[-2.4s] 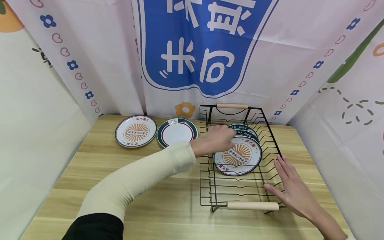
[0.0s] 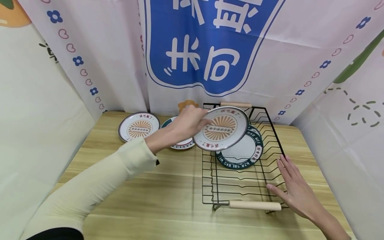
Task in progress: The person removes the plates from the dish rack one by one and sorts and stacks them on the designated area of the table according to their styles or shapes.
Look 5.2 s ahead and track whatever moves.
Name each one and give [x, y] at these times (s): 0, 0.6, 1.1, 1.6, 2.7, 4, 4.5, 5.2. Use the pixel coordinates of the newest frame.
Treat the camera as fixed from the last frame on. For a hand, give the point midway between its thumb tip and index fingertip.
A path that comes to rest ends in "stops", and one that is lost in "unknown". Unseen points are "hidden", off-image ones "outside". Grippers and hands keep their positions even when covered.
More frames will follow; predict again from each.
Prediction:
white plate with orange sunburst: [221, 128] [172, 111] [134, 111] [126, 121] [136, 127] [141, 126] stops
left hand: [206, 122] [153, 109] [115, 111] [109, 124] [116, 133] [135, 117] [189, 118] [226, 133]

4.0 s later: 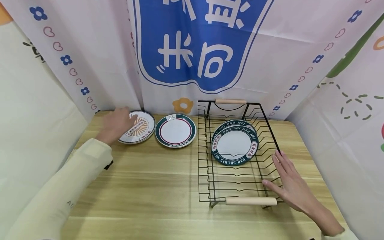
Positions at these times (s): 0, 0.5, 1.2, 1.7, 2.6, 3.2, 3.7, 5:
plate with green lettered rim: [234, 145] [234, 145] [234, 145] [234, 145] [234, 145] [237, 138] [229, 125] [143, 152]
left hand: [128, 117] [183, 117] [220, 130] [224, 135] [221, 136] [222, 130] [209, 120] [123, 150]

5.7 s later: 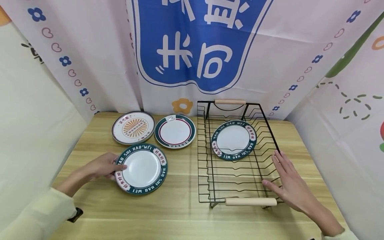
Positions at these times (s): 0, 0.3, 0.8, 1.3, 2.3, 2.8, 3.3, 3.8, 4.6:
plate with green lettered rim: [141, 169] [143, 170] [146, 171] [145, 178] stops
plate with green lettered rim: [233, 140] [233, 140] [233, 140] [233, 140] [233, 140] [233, 140] [233, 140] [233, 140] [233, 123]
left hand: [121, 168] [121, 172] [122, 176] [122, 162] [203, 121] [219, 126] [224, 130] [224, 130] [224, 112]

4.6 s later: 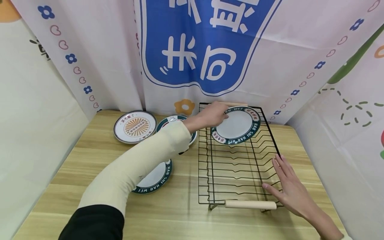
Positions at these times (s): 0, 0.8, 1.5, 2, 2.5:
plate with green lettered rim: [235, 125] [195, 109] [151, 135] [141, 156] [142, 164]
left hand: [227, 114] [176, 107] [133, 129] [125, 149] [122, 161]

